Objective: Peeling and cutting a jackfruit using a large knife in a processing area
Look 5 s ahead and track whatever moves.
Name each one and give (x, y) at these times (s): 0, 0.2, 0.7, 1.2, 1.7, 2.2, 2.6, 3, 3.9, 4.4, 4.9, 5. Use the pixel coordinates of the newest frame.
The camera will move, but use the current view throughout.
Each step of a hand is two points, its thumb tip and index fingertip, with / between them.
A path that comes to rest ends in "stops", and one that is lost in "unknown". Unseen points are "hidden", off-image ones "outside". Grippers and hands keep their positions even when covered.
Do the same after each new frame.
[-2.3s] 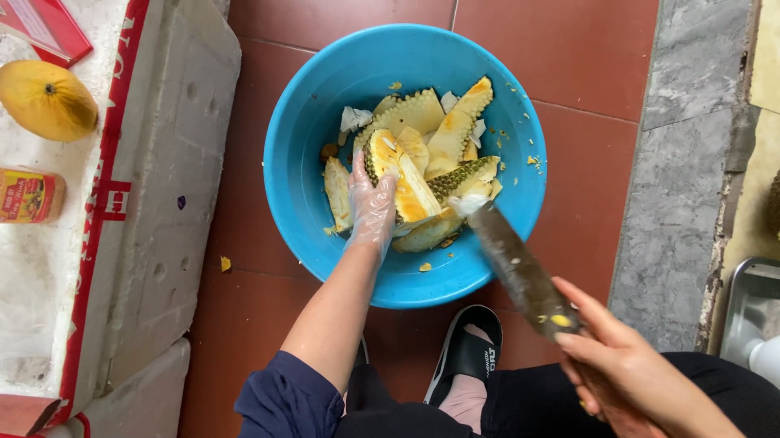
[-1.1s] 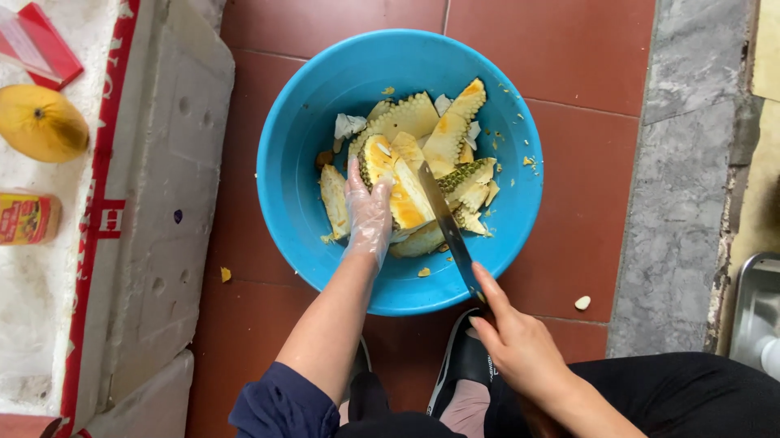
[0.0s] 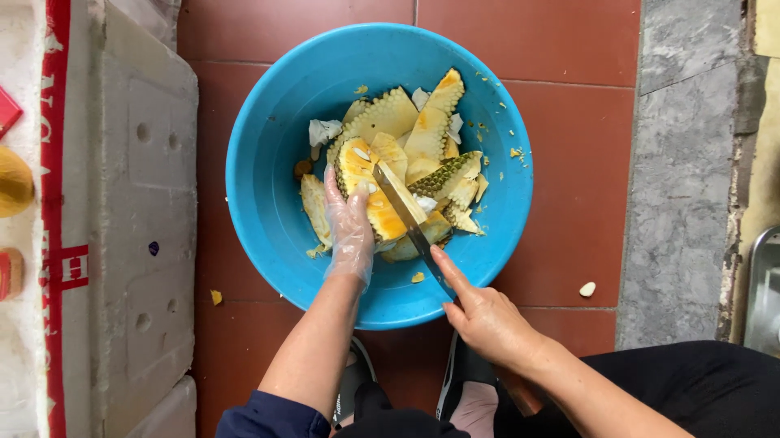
large cleaver with wooden handle: (441, 270) (441, 273) (439, 294) (435, 291) (441, 289) (469, 293) (418, 263) (419, 248) (481, 285) (444, 295) (450, 275) (462, 288)
large jackfruit wedge with seeds: (375, 191) (376, 190) (384, 196) (381, 187) (378, 186) (365, 194) (364, 193) (371, 192) (372, 207) (352, 246) (371, 243) (373, 246)
left hand: (360, 187)/(330, 168) (362, 187)/(332, 167) (369, 184)/(340, 160) (363, 182)/(338, 158) (354, 185)/(334, 160) (338, 194)/(319, 171) (336, 198)/(316, 178) (347, 185)/(326, 166) (358, 167)/(338, 160) (349, 195)/(342, 168) (364, 223)/(349, 196) (363, 226)/(344, 203)
right hand: (448, 306)/(433, 246) (448, 309)/(430, 246) (433, 310)/(418, 236) (443, 325)/(424, 252) (452, 316)/(419, 249) (486, 331)/(450, 258) (438, 307)/(408, 249) (439, 294)/(414, 235) (487, 331)/(488, 255) (448, 336)/(443, 260) (445, 312)/(446, 233) (463, 333)/(461, 252)

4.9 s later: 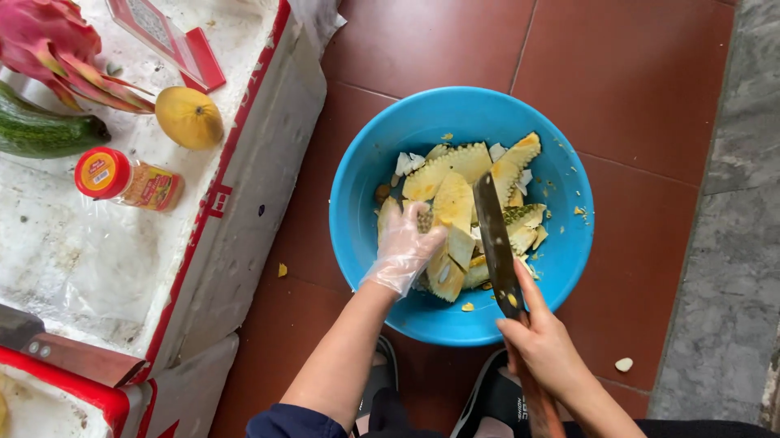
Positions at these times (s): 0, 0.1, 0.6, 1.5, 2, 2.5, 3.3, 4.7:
large cleaver with wooden handle: (511, 292) (518, 307) (493, 331) (496, 291) (475, 274) (497, 289) (474, 258) (520, 279)
left hand: (444, 230)/(430, 207) (442, 232)/(425, 212) (444, 228)/(422, 216) (446, 231)/(425, 218) (448, 230)/(424, 215) (435, 235)/(418, 211) (445, 225)/(425, 208) (433, 238)/(409, 221)
right hand: (500, 322)/(513, 256) (512, 346)/(523, 276) (497, 372)/(493, 299) (508, 324)/(479, 260) (490, 322)/(474, 265) (503, 316)/(492, 257) (494, 297)/(473, 247) (527, 332)/(522, 270)

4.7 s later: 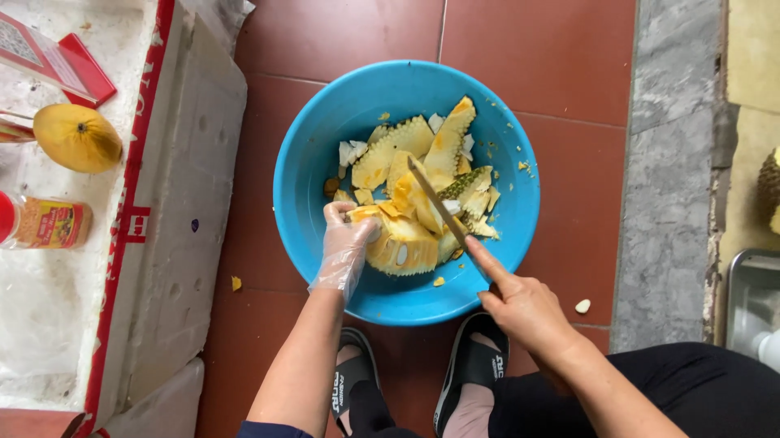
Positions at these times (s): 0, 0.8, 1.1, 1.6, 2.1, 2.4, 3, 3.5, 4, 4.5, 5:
large cleaver with wooden handle: (469, 247) (486, 213) (493, 244) (493, 274) (483, 268) (471, 255) (502, 249) (461, 297) (419, 290) (426, 293) (439, 288)
large jackfruit wedge with seeds: (395, 241) (386, 237) (386, 233) (392, 243) (373, 211) (373, 207) (399, 239) (387, 228) stops
pale strip of jackfruit core: (422, 201) (455, 177) (443, 173) stops
left hand: (381, 222)/(355, 209) (365, 221)/(343, 211) (367, 199)/(351, 202) (378, 251)/(351, 202) (366, 226)/(333, 197) (373, 222)/(332, 191) (378, 235)/(382, 210) (350, 220)/(343, 215) (365, 255)/(361, 211) (366, 257)/(363, 218) (366, 253)/(351, 213)
right hand: (483, 298)/(470, 238) (479, 243)/(468, 187) (492, 284)/(488, 217) (493, 307)/(492, 243) (479, 293)/(485, 236) (464, 279)/(468, 225) (500, 278)/(503, 218) (484, 342)/(456, 291) (458, 339)/(421, 293) (478, 348)/(420, 295) (480, 335)/(432, 283)

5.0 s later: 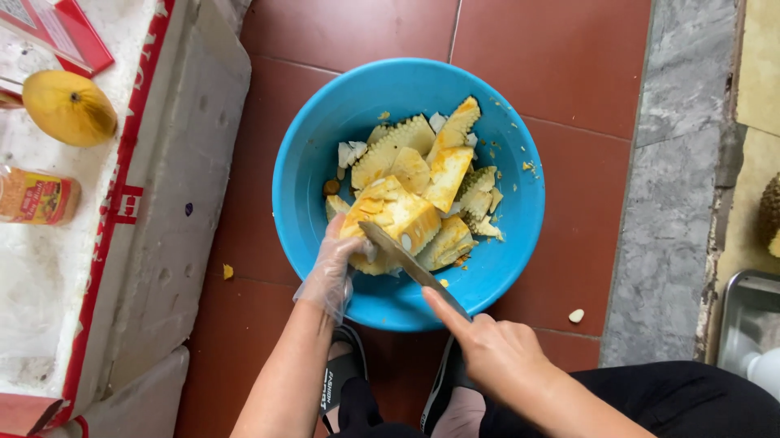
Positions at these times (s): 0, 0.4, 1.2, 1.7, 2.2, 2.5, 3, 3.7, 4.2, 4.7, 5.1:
large cleaver with wooden handle: (436, 292) (493, 271) (470, 284) (461, 278) (416, 260) (418, 258) (417, 265) (398, 243) (406, 233) (424, 234) (427, 239)
large jackfruit wedge with seeds: (390, 224) (381, 214) (384, 179) (353, 183) (353, 187) (353, 186) (354, 186) (358, 182) (362, 178) (375, 183) (381, 181)
left hand: (365, 253)/(350, 210) (369, 230)/(321, 205) (377, 166)/(348, 162) (345, 192)/(336, 189) (335, 191)/(342, 196) (349, 196)/(324, 193) (355, 196)/(319, 189) (363, 197)/(319, 183) (365, 196)/(325, 180) (384, 186)/(340, 168) (386, 184)/(345, 164)
right hand: (476, 342)/(430, 287) (499, 301)/(483, 240) (472, 312)/(465, 255) (458, 312)/(454, 253) (432, 309)/(421, 261) (435, 308)/(425, 259) (433, 314)/(423, 267) (426, 294)/(398, 246) (430, 289)/(405, 242) (448, 278)/(425, 232) (452, 284)/(428, 240)

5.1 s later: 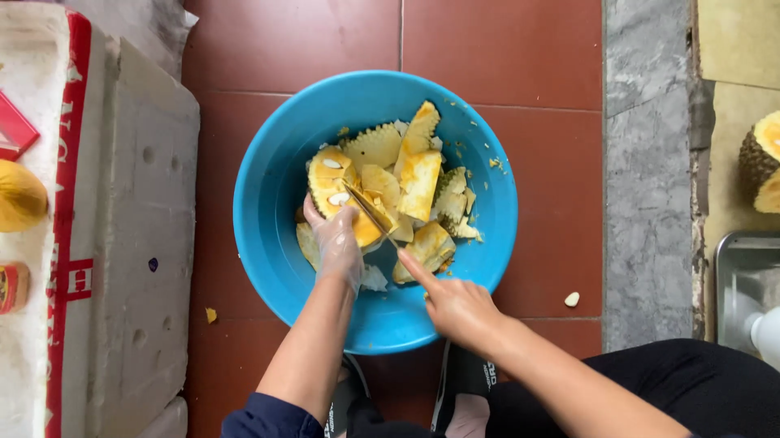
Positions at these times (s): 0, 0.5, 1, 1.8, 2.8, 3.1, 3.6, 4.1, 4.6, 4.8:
large cleaver with wooden handle: (400, 251) (430, 267) (389, 249) (390, 246) (413, 243) (398, 243) (393, 245) (395, 248) (431, 270) (439, 270)
left hand: (350, 200)/(307, 185) (347, 207)/(300, 189) (340, 210)/(297, 195) (342, 208)/(299, 193) (346, 203)/(303, 191) (346, 203)/(304, 191) (344, 209)/(302, 194) (343, 205)/(302, 193) (340, 209)/(300, 196) (336, 210)/(297, 198)
right hand: (432, 294)/(401, 252) (441, 297)/(419, 238) (417, 298)/(390, 255) (416, 295)/(391, 245) (430, 289)/(413, 241) (427, 294)/(397, 245) (431, 302)/(396, 253) (430, 300)/(396, 251) (437, 291)/(420, 238) (445, 300)/(429, 248)

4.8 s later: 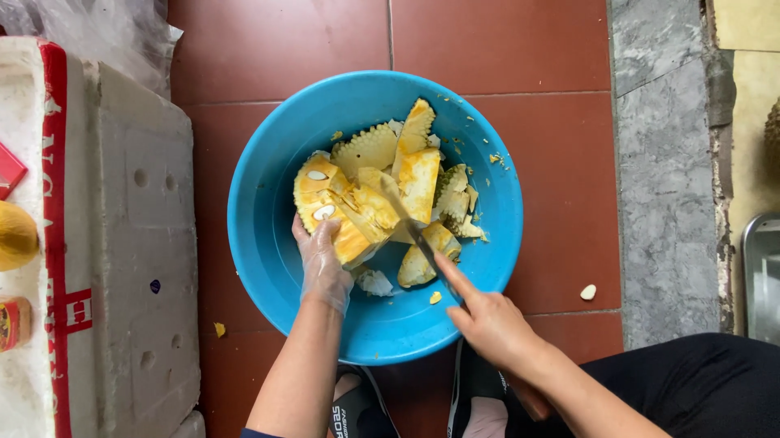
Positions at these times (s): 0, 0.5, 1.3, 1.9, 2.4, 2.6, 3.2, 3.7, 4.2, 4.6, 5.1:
large cleaver with wooden handle: (446, 280) (401, 272) (415, 261) (444, 288) (461, 295) (463, 289) (469, 282) (475, 281) (442, 270) (435, 270) (446, 292)
large jackfruit wedge with seeds: (338, 208) (339, 209) (342, 205) (336, 214) (335, 219) (336, 220) (342, 230) (361, 224) stops
left hand: (337, 223)/(299, 213) (338, 221)/(300, 211) (337, 220)/(303, 209) (317, 217)/(314, 221) (329, 221)/(293, 226) (328, 222)/(294, 225) (323, 230)/(304, 235) (337, 231)/(320, 237) (337, 232)/(322, 232) stops
right hand: (454, 311)/(434, 257) (444, 321)/(405, 279) (458, 312)/(420, 265) (458, 326)/(442, 267) (464, 320)/(459, 257) (461, 311)/(459, 253) (473, 303)/(468, 245) (478, 305)/(473, 240) (437, 292)/(439, 227) (431, 292)/(433, 229) (438, 309)/(438, 244)

